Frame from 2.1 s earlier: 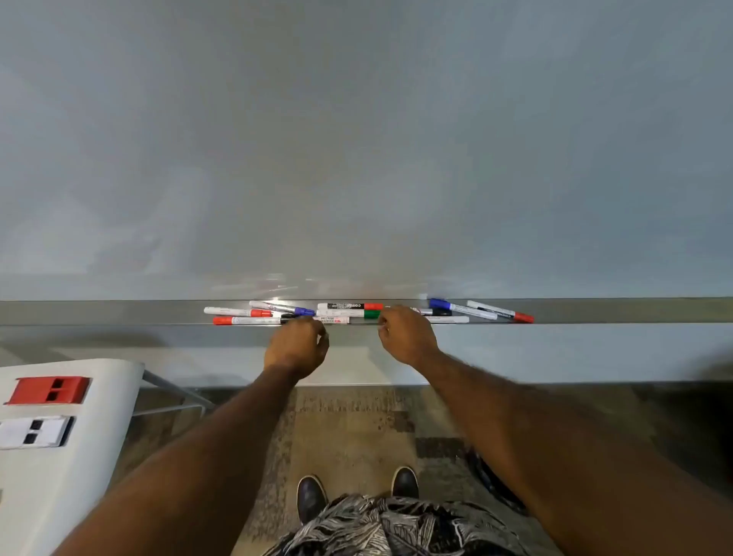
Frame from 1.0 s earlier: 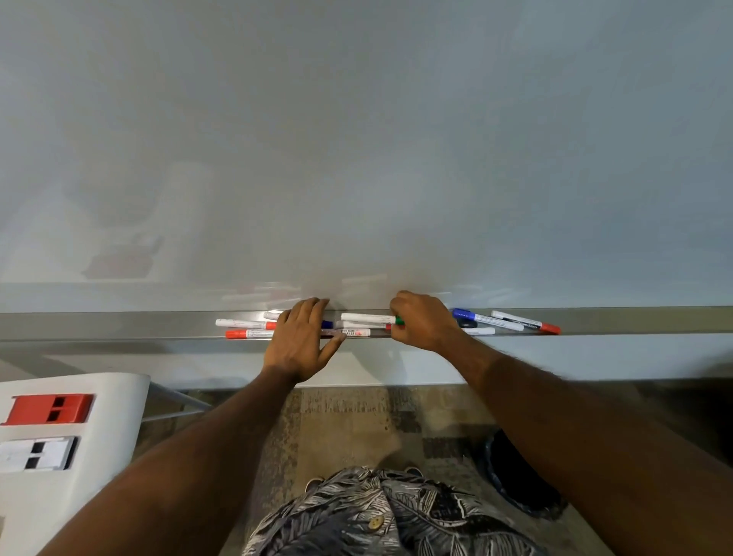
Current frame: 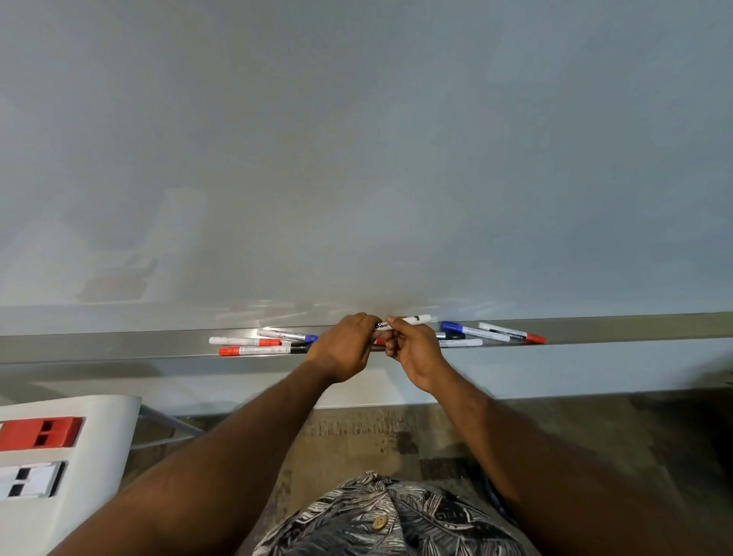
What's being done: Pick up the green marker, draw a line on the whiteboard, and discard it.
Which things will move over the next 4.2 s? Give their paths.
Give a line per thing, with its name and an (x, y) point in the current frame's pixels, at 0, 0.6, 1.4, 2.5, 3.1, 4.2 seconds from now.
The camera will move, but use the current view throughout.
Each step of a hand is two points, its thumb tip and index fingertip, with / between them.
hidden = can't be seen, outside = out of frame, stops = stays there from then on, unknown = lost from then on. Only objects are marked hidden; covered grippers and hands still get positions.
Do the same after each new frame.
green marker: (403, 322) (409, 325) (432, 315) (516, 176) outside outside
left hand: (372, 336)/(377, 326) (383, 333)/(375, 333) (360, 329)/(365, 311) (397, 182)/(388, 149) outside outside
right hand: (388, 320)/(383, 326) (392, 323)/(391, 330) (426, 312)/(423, 315) (488, 177)/(500, 177) outside outside

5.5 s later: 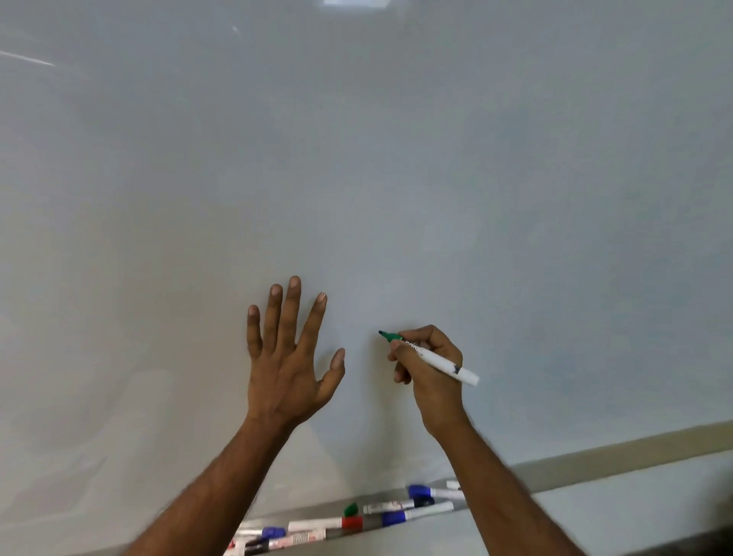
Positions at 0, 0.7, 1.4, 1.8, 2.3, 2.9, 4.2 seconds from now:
green marker: (429, 358) (431, 459) (448, 504) (458, 509) (456, 496) (450, 486) (488, 511)
green marker cap: (352, 509) (352, 509) (355, 502) (357, 497) (373, 484) (396, 478) (476, 502)
left hand: (338, 344)/(316, 290) (340, 496)/(339, 465) (347, 502)/(344, 512) (349, 507)/(345, 506) (363, 494)/(362, 486) (384, 484)/(386, 475) (455, 496)/(463, 491)
right hand: (391, 345)/(401, 344) (403, 459)/(403, 457) (418, 500)/(419, 500) (426, 505)/(427, 503) (425, 491)/(426, 491) (420, 477)/(419, 476) (484, 511)/(489, 493)

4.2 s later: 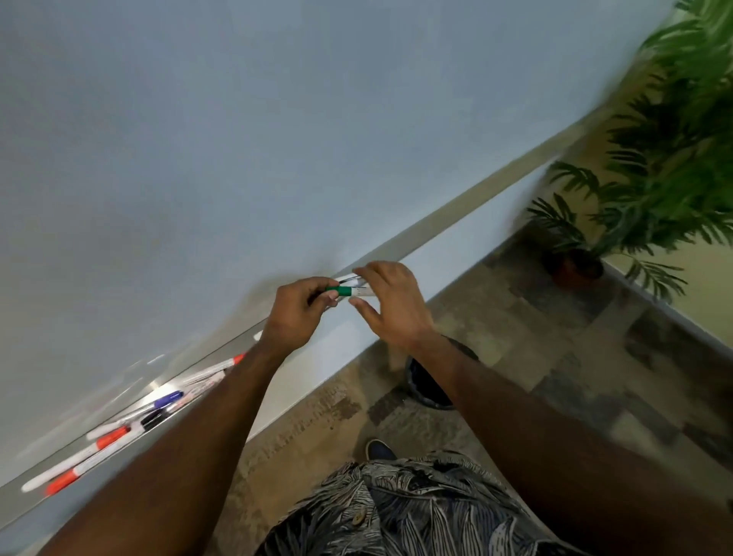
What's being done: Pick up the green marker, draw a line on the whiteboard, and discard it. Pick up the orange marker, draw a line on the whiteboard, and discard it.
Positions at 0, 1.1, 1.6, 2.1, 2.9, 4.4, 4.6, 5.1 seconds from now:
green marker: (361, 291) (461, 364) hidden hidden hidden hidden hidden hidden
orange marker: (262, 335) (262, 335) (262, 335) (262, 335) (204, 362) (237, 339) (236, 329) (257, 296)
orange marker cap: (249, 353) (249, 353) (249, 353) (244, 355) (237, 358) (242, 350) (241, 339) (233, 352)
left hand: (329, 293)/(336, 286) (422, 325)/(411, 300) (383, 330)/(362, 295) (281, 355)/(260, 329) (233, 372)/(215, 351) (238, 353)/(236, 345) (240, 343)/(238, 337) (239, 351)/(234, 339)
right hand: (356, 293)/(359, 277) (483, 335)/(494, 303) (419, 337)/(426, 295) (319, 339)/(317, 301) (233, 355)/(243, 351) (245, 341)/(246, 351) (241, 332)/(241, 342) (271, 295)/(265, 299)

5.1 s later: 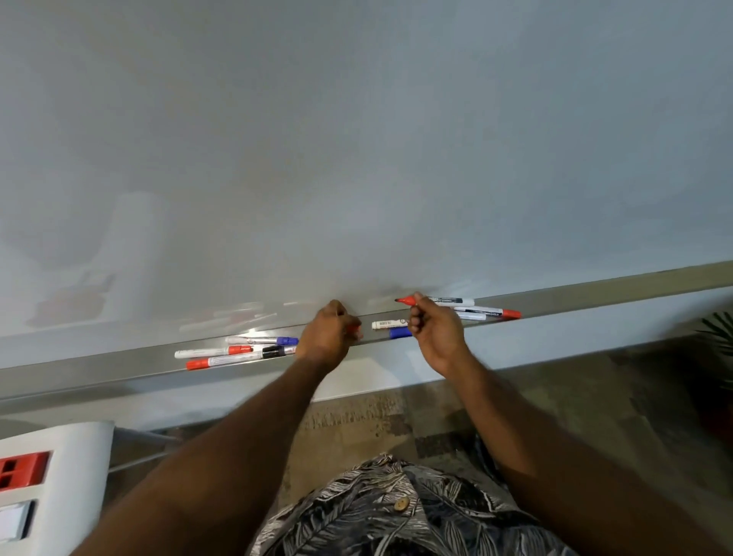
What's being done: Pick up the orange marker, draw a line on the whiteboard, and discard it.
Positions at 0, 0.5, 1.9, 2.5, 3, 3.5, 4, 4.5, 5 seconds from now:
orange marker: (436, 302) (443, 303) outside (497, 49) outside (491, 37) (481, 144) (472, 215) (455, 308)
orange marker cap: (354, 330) (356, 335) hidden hidden hidden hidden hidden (354, 346) (354, 346)
left hand: (359, 332)/(358, 319) (354, 335)/(355, 333) outside outside outside outside (360, 44)/outside (376, 201)/(337, 110) (366, 338)/(361, 311)
right hand: (413, 297)/(407, 299) (417, 301)/(413, 295) outside outside outside outside (473, 96)/(470, 73) (454, 199)/(449, 187) (436, 306)/(430, 301)

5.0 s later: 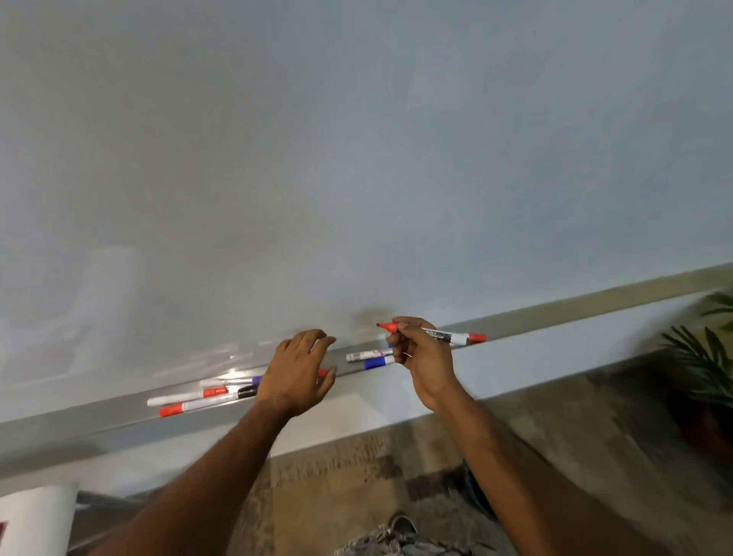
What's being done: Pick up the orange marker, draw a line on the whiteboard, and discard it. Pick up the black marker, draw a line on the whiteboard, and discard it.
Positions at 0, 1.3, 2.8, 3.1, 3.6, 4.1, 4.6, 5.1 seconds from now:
orange marker: (424, 334) (443, 374) (459, 358) (478, 368) (517, 414) (564, 451) (530, 482) hidden
orange marker cap: (324, 374) hidden (426, 353) (445, 358) (498, 399) (547, 438) (522, 469) hidden
left hand: (337, 367)/(332, 342) (337, 373)/(345, 355) (429, 362)/(431, 349) (450, 366)/(452, 357) (499, 402)/(499, 382) (469, 407)/(461, 389) (440, 414)/(433, 394) (377, 399)/(372, 362)
right hand: (399, 330)/(393, 325) (421, 367)/(415, 366) (439, 353)/(432, 352) (457, 357)/(448, 363) (517, 412)/(513, 406) (592, 434)/(591, 410) (576, 436)/(577, 412) (443, 398)/(444, 368)

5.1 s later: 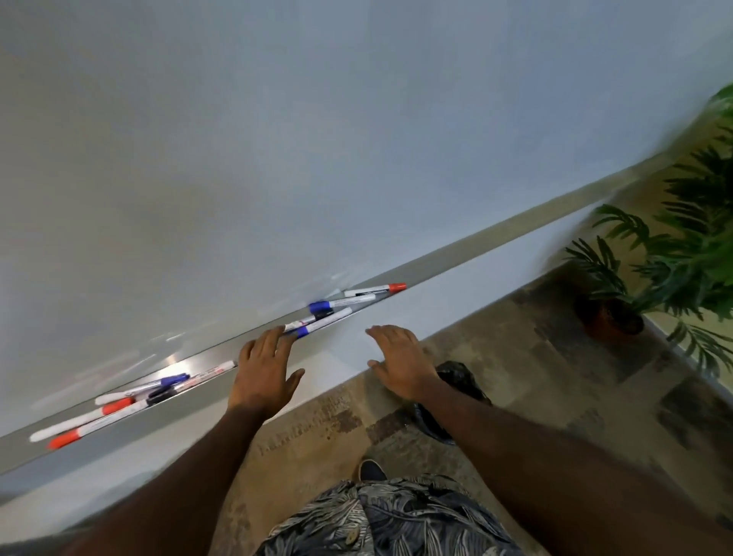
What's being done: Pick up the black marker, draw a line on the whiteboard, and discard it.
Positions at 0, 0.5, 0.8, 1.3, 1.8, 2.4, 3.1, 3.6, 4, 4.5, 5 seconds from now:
black marker: (304, 322) (304, 322) (273, 333) (256, 323) (286, 298) (300, 311) (313, 309) (323, 302) (330, 300) (323, 256) (263, 9)
black marker cap: (323, 314) hidden hidden hidden (270, 326) (267, 333) (263, 338) (261, 342) (265, 345) (226, 346) (226, 346)
left hand: (303, 372)/(293, 336) (259, 376)/(236, 337) (245, 372)/(220, 337) (237, 367)/(219, 342) (270, 330)/(264, 311) (272, 337)/(272, 341) (273, 338)/(260, 363) (270, 346)/(266, 339) (271, 351)/(265, 343) (241, 277)/(229, 255) outside
right hand: (368, 356)/(367, 325) (284, 336)/(291, 327) (281, 335)/(277, 329) (258, 320)/(256, 317) (289, 278)/(285, 282) (270, 320)/(272, 333) (293, 310)/(295, 321) (300, 305)/(301, 309) (306, 304)/(307, 308) (298, 250)/(293, 253) outside

